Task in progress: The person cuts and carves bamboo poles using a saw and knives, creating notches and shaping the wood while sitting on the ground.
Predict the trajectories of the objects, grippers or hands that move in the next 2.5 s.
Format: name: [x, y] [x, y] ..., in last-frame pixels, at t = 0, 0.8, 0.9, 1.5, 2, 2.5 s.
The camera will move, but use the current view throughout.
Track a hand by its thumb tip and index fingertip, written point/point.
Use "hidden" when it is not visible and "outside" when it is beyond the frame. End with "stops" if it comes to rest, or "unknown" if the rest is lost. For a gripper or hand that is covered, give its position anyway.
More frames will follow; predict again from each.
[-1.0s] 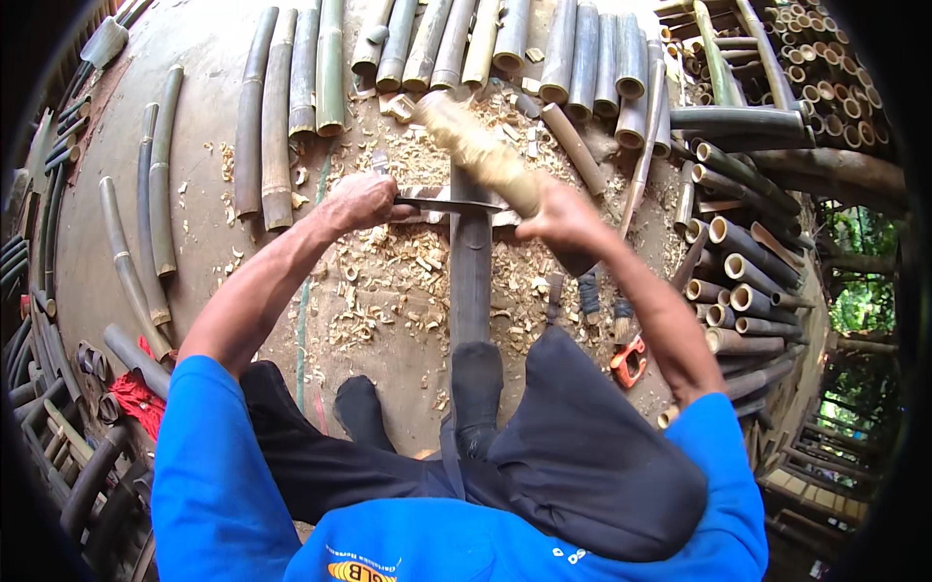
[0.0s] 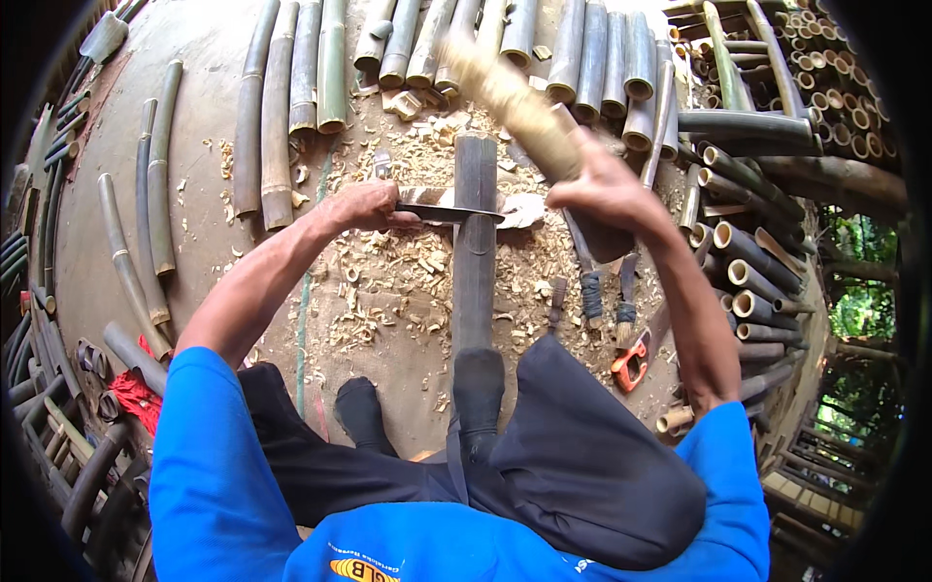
steel knife with dark handle: [434, 211] [435, 218] [435, 215] [432, 269] [427, 254] [432, 253]
thick wooden club mallet: [536, 134] [605, 192] [606, 204] [584, 211] [508, 265] [522, 259]
left hand: [417, 225]/[389, 221] [408, 229]/[397, 220] [404, 226]/[392, 220] [398, 276]/[391, 255] [382, 257]/[382, 256] [386, 248]/[383, 254]
right hand: [550, 197]/[555, 144] [598, 248]/[606, 211] [598, 253]/[604, 224] [579, 257]/[585, 236] [543, 266]/[536, 245] [546, 261]/[537, 243]

